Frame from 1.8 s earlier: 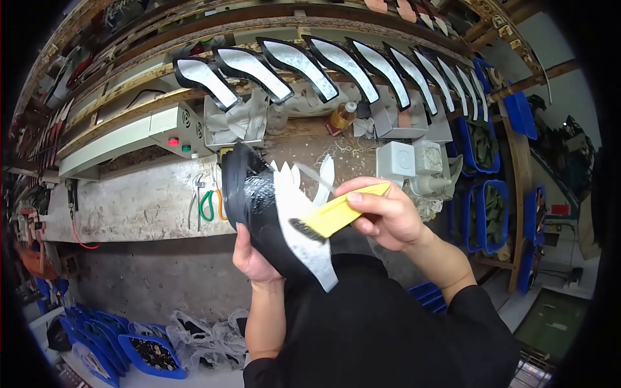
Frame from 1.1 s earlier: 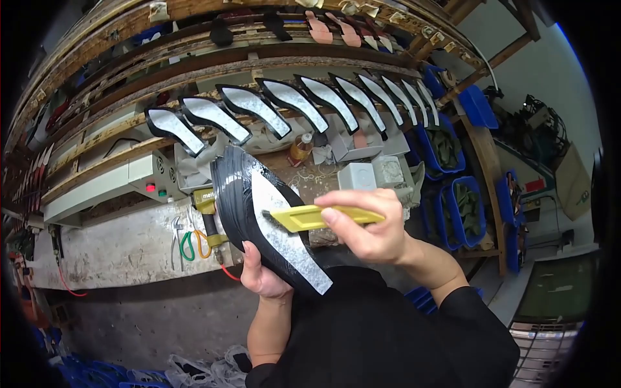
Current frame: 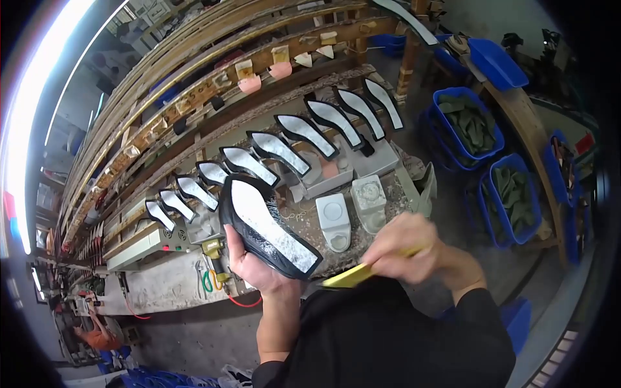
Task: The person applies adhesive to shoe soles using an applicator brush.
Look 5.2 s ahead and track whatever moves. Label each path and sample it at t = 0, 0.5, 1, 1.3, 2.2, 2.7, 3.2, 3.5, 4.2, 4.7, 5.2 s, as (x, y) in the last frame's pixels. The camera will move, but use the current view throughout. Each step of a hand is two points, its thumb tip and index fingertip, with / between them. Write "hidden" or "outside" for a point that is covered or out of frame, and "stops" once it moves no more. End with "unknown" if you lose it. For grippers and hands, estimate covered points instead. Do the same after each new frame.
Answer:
yellow applicator brush: (367, 269) (402, 195) (420, 73) (438, 103) (346, 243) (346, 245) (282, 266) (272, 265) (233, 263) (212, 262) (189, 281)
stack of black soles: (254, 235) (275, 135) (305, 22) (288, 26) (239, 284) (273, 298) (280, 272) (271, 271) (235, 285) (222, 302) (204, 299)
black pointed sole: (267, 227) (294, 126) (391, 21) (323, 13) stops
black pointed sole: hidden hidden hidden hidden (242, 284) (274, 298) (283, 272) (274, 271) (242, 284) (226, 301) (207, 299)
white pointed insert: (269, 227) (298, 126) (392, 21) (323, 13) stops
left hand: (228, 228)/(241, 197) (237, 136)/(262, 90) outside (271, 4)/(272, 3) (223, 284)/(226, 264) (272, 310)/(277, 282) (285, 304)/(282, 264) (281, 305)/(272, 270) (259, 326)/(231, 277) (236, 341)/(212, 291) (214, 338)/(196, 293)
right hand: (383, 258)/(372, 252) (354, 208)/(365, 161) (397, 63)/(414, 48) (415, 88)/(423, 73) (348, 244)/(347, 240) (349, 242)/(343, 240) (306, 271)/(293, 265) (297, 273)/(282, 269) (257, 256)/(240, 252) (222, 255)/(211, 251) (195, 271)/(188, 265)

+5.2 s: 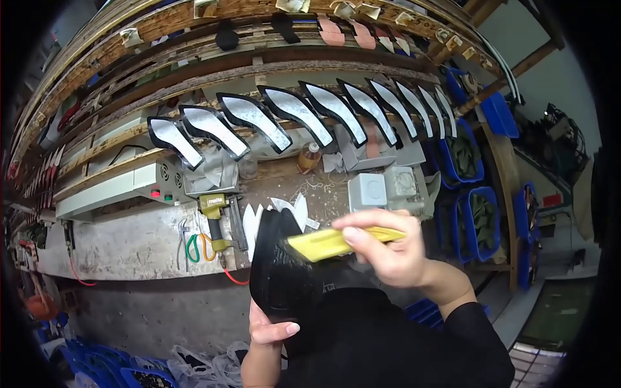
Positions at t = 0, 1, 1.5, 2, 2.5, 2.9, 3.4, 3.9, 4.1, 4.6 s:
yellow applicator brush: (338, 242) (348, 245) (302, 313) (311, 296) (313, 306) (320, 330) (290, 304) (290, 326) (257, 279) (260, 271)
stack of black soles: (283, 274) (285, 276) (293, 263) (292, 262) (270, 251) (245, 251) (251, 253) (251, 257) (252, 255) (253, 261)
black pointed sole: (290, 274) (293, 276) (301, 263) (298, 261) (275, 251) (246, 251) (253, 253) (252, 257) (256, 255) (256, 261)
left hand: (291, 330)/(272, 264) (289, 335)/(277, 268) (310, 314)/(286, 245) (307, 306)/(277, 241) (254, 264)/(254, 223) (217, 253)/(223, 218) (218, 247)/(234, 216) (216, 262)/(242, 231) (219, 261)/(247, 235) (219, 271)/(235, 240)
right hand: (365, 224)/(350, 215) (370, 217)/(353, 212) (342, 301)/(326, 307) (332, 297)/(321, 298) (345, 306)/(334, 307) (341, 321)/(333, 320) (334, 323)/(325, 321) (329, 316)/(311, 322) (302, 282)/(282, 289) (295, 276)/(285, 270)

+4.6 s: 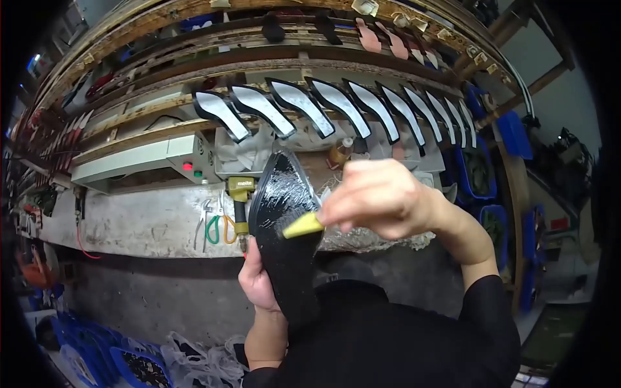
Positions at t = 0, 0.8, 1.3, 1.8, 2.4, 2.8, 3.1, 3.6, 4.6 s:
yellow applicator brush: (306, 225) (332, 216) (307, 257) (321, 199) (337, 210) (343, 210) (347, 212) (405, 162) (450, 232)
stack of black soles: (285, 233) (279, 228) (279, 230) (259, 251) (258, 213) (273, 197) (284, 193) (318, 225) (382, 192)
black pointed sole: (288, 233) (284, 228) (283, 230) (262, 248) (275, 212) (297, 196) (303, 191) (339, 233) (382, 188)
white pointed insert: (314, 201) (314, 201) (314, 201) (315, 205) (301, 221) (308, 201) (310, 197) (344, 243) (386, 188)
left hand: (249, 239)/(270, 210) (255, 236)/(273, 207) (254, 232)/(268, 208) (240, 258)/(247, 234) (249, 229)/(260, 198) (273, 220)/(275, 180) (282, 215)/(275, 178) (308, 256)/(321, 206) (367, 184)/(374, 156)
right hand: (340, 231)/(331, 225) (351, 213)/(339, 207) (330, 253)/(320, 253) (325, 195)/(321, 192) (346, 202)/(337, 192) (353, 207)/(349, 197) (356, 206)/(354, 197) (408, 166)/(399, 153) (462, 232)/(463, 231)

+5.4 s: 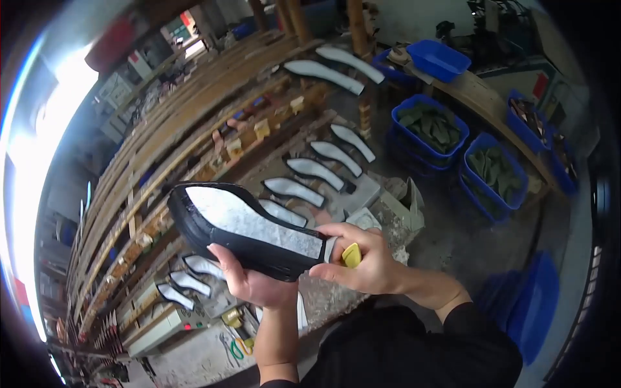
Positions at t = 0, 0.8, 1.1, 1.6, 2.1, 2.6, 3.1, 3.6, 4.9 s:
yellow applicator brush: (351, 255) (359, 120) (330, 262) (276, 325) (310, 323) (363, 280) (348, 276) (337, 278) (219, 360)
stack of black soles: (238, 241) (243, 109) (236, 243) (203, 311) (247, 306) (264, 326) (287, 334) (305, 321) (226, 347)
black pointed sole: (250, 226) (296, 97) (285, 87) stops
black pointed sole: hidden hidden (241, 240) (207, 310) (249, 305) (266, 325) (289, 333) (306, 321) (230, 346)
white pointed insert: (252, 224) (296, 96) (285, 86) stops
left hand: (211, 246)/(218, 206) (236, 94)/(218, 83) (196, 252)/(206, 210) (175, 330)/(172, 291) (219, 323)/(219, 286) (242, 328)/(238, 310) (290, 347)/(275, 319) (308, 339)/(301, 310) (242, 379)/(220, 336)
right hand: (314, 275)/(315, 232) (338, 121)/(347, 99) (318, 291)/(297, 254) (258, 342)/(254, 318) (295, 341)/(287, 314) (362, 277)/(359, 277) (349, 276)/(347, 274) (340, 278)/(333, 276) (237, 351)/(222, 351)

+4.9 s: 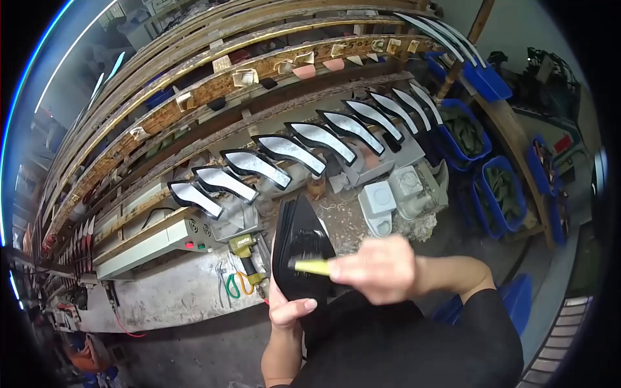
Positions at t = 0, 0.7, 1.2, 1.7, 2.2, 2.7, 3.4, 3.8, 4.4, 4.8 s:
yellow applicator brush: (316, 267) (339, 185) (348, 208) (329, 170) (283, 269) (270, 306) (276, 336) (275, 348) (237, 281) (246, 256)
stack of black soles: (300, 257) (291, 272) (285, 265) (289, 276) (276, 281) (258, 291) (231, 278) (230, 291) (242, 292) (246, 290)
black pointed sole: (307, 257) (298, 272) (291, 265) (297, 276) (279, 280) (262, 289) (233, 278) (231, 291) (244, 291) (249, 289)
left hand: (310, 309)/(292, 242) (296, 323)/(276, 257) (299, 312)/(274, 251) (295, 329)/(274, 264) (292, 324)/(270, 265) (252, 315)/(240, 269) (208, 283)/(212, 257) (206, 292)/(212, 267) (212, 297)/(219, 268) (219, 293)/(230, 266)
right hand: (351, 252)/(339, 247) (348, 193)/(335, 188) (356, 227)/(343, 222) (335, 175)/(320, 165) (311, 272)/(294, 273) (297, 307)/(280, 312) (305, 342)/(295, 340) (293, 345)/(283, 343) (248, 289)/(237, 286) (252, 264)/(241, 264)

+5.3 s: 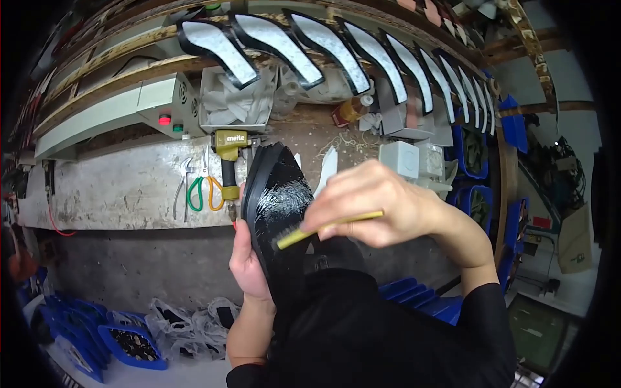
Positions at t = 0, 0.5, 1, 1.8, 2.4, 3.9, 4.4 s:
yellow applicator brush: (320, 227) (309, 180) (321, 192) (416, 162) (471, 226) (537, 139) (433, 203)
stack of black soles: (277, 221) (223, 226) (236, 223) (298, 211) (410, 203) (545, 59) (454, 163)
black pointed sole: (283, 221) (225, 226) (239, 223) (318, 221) (422, 211) (542, 85) hidden
white pointed insert: (299, 170) (299, 170) (299, 188) (322, 233) (426, 218) (545, 87) hidden
left hand: (236, 221)/(259, 186) (193, 234)/(207, 204) (219, 239)/(224, 210) (321, 269)/(296, 200) (405, 232)/(407, 178) (552, 63)/(546, 35) (458, 159)/(443, 127)
right hand: (325, 233)/(311, 232) (308, 179)/(307, 171) (325, 191)/(320, 186) (412, 172)/(404, 158) (472, 228)/(476, 225) (539, 122)/(542, 115) (437, 197)/(432, 192)

